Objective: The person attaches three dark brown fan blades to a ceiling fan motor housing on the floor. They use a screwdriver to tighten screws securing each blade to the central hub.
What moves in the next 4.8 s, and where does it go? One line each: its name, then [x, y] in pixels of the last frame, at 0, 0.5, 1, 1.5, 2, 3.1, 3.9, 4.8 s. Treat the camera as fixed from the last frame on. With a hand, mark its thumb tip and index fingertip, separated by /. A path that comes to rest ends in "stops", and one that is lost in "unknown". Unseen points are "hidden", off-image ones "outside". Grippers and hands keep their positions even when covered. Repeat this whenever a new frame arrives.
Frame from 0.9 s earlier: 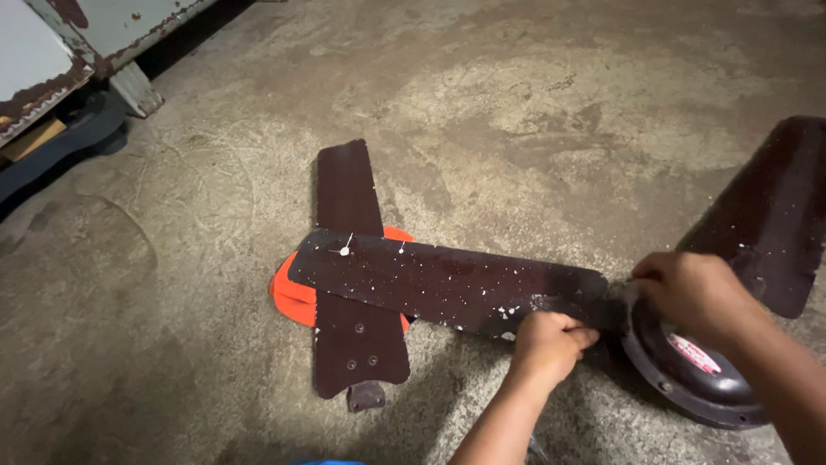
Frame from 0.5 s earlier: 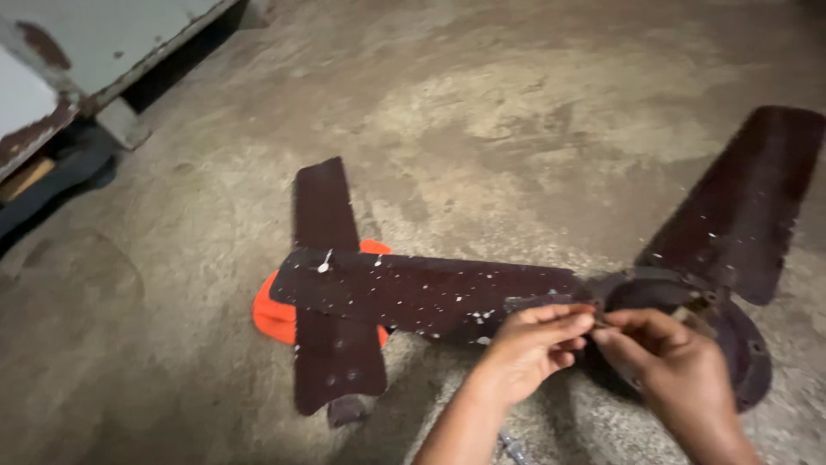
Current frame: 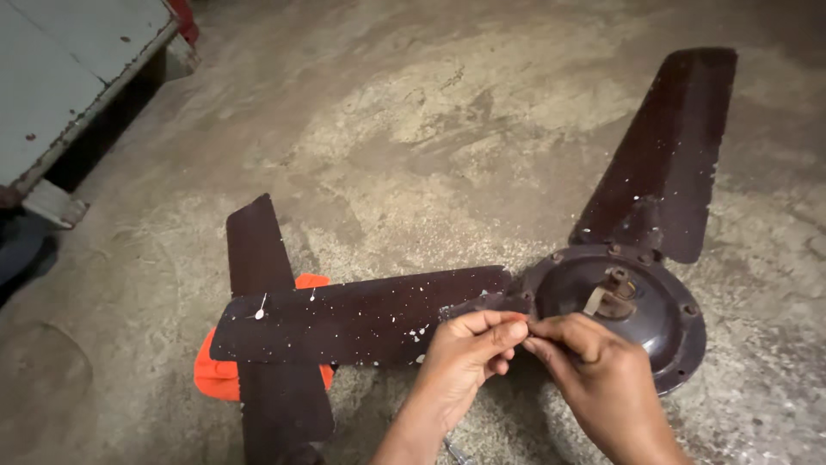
left hand: [515, 328]/[522, 324] [522, 326]/[532, 315] [528, 327]/[534, 315] [524, 325]/[528, 321] [516, 321]/[523, 324] [504, 330]/[500, 309] [519, 389]/[519, 317] [514, 388]/[517, 318]
right hand: [535, 348]/[539, 332] [550, 336]/[543, 323] [554, 330]/[533, 328] [554, 324]/[533, 335] [529, 345]/[527, 319] [552, 297]/[546, 277] [531, 301]/[531, 298] [523, 292]/[531, 294]

